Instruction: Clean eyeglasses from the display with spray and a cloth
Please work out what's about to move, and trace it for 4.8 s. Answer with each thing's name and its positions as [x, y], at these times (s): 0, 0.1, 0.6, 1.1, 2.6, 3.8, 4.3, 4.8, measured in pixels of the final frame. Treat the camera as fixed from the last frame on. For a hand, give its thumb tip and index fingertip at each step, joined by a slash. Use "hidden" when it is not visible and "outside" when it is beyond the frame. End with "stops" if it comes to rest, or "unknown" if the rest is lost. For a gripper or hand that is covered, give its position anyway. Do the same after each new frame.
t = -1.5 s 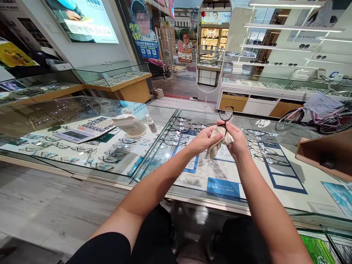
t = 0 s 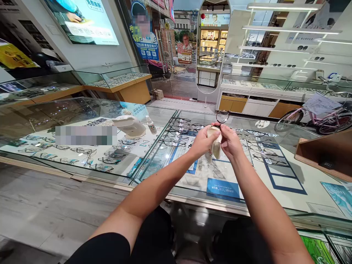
dark round-framed eyeglasses: [221, 123] [220, 123] [223, 123] [223, 123] [222, 124] [223, 124] [227, 121] [237, 117]
left hand: [223, 131]/[221, 127] [221, 129]/[219, 127] [220, 130]/[223, 129] [224, 136]/[224, 127] [218, 126]/[222, 128] [221, 131]/[225, 129] [220, 128]/[220, 136] [216, 124]/[213, 134]
right hand: [220, 125]/[216, 125] [219, 126]/[215, 126] [222, 125]/[218, 125] [222, 125]/[219, 125] [220, 127]/[218, 126] [223, 124]/[220, 125] [228, 122]/[226, 123] [239, 117]/[236, 118]

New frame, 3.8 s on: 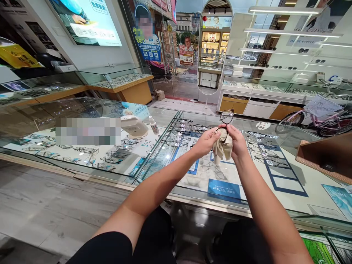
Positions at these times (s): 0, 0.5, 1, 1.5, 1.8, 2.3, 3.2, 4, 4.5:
dark round-framed eyeglasses: [225, 125] [230, 122] [239, 119] [245, 117] [240, 118] [226, 130] [249, 64] [242, 75] [244, 75]
beige cleaning cloth: [222, 145] [221, 145] [215, 146] [225, 174] [220, 177] stops
left hand: [224, 132]/[227, 130] [223, 129]/[222, 137] [219, 125]/[215, 135] [236, 163]/[231, 162] [223, 136]/[222, 132] [223, 136]/[214, 115] [241, 77]/[213, 48] [243, 84]/[214, 57] [241, 85]/[214, 62]
right hand: [226, 125]/[222, 126] [230, 123]/[228, 124] [241, 119]/[238, 119] [245, 119]/[242, 118] [242, 119]/[238, 120] [226, 129]/[226, 132] [252, 84]/[272, 64] [247, 91]/[261, 80] [249, 91]/[266, 77]

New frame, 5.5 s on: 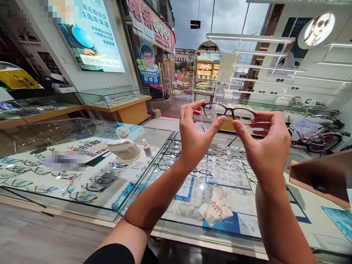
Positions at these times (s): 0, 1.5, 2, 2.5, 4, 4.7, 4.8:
left hand: [227, 119]/[207, 103] [225, 118]/[205, 106] [225, 119]/[205, 106] [226, 121]/[204, 106] [226, 122]/[203, 107] [219, 117]/[198, 103] [220, 118]/[198, 102]
right hand: [236, 122]/[254, 116] [234, 122]/[252, 117] [234, 123]/[250, 118] [232, 124]/[247, 120] [232, 123]/[248, 112] [252, 113]/[248, 114] [253, 113]/[249, 115]

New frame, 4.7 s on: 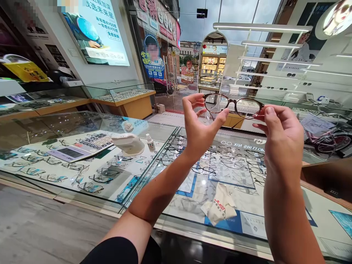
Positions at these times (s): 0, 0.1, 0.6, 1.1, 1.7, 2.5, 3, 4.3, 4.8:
dark round-framed eyeglasses: [233, 104] [233, 104] [237, 108] [236, 109] [238, 124] [239, 123] [235, 118] hidden hidden
left hand: [229, 112]/[205, 95] [229, 113]/[206, 95] [234, 116]/[211, 96] [233, 118]/[212, 95] [239, 132]/[226, 103] [236, 123]/[224, 105] [239, 122]/[236, 127] [234, 172]/[232, 172] [237, 162]/[236, 162]
right hand: [268, 108]/[261, 109] [268, 108]/[262, 111] [269, 110]/[267, 110] [266, 111]/[262, 111] [242, 127]/[240, 127] [242, 123]/[240, 125] [237, 125]/[233, 126] [287, 109]/[285, 146] [286, 115]/[310, 151]

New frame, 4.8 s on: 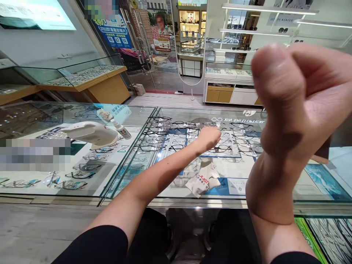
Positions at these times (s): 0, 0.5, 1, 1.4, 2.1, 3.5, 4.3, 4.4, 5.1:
thin metal-framed eyeglasses: hidden hidden [192, 127] [194, 129] [199, 128] [195, 127] [194, 131] [193, 132] [198, 127]

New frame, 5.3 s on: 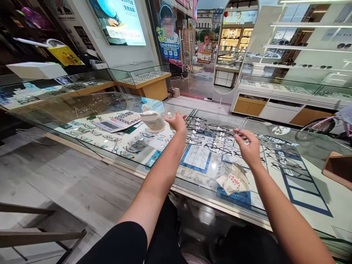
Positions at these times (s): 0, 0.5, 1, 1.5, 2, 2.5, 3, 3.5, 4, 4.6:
thin metal-framed eyeglasses: [238, 131] [235, 130] [235, 129] [234, 131] [231, 133] [231, 131] [231, 132] [230, 134] [231, 133] [233, 131]
small spray bottle: [171, 121] [172, 115] [193, 119] [222, 124] [222, 129] [223, 130] [224, 130] [221, 130] [223, 129] [220, 127]
left hand: [179, 113]/[166, 113] [178, 110]/[172, 109] unknown
right hand: [235, 136]/[233, 132] [236, 134]/[234, 130] [240, 132]/[235, 130] [239, 131]/[233, 132] [233, 134]/[227, 137] [233, 134]/[226, 138] [233, 134]/[226, 137] [232, 136]/[224, 139] [233, 135]/[225, 138] [240, 131]/[232, 133]

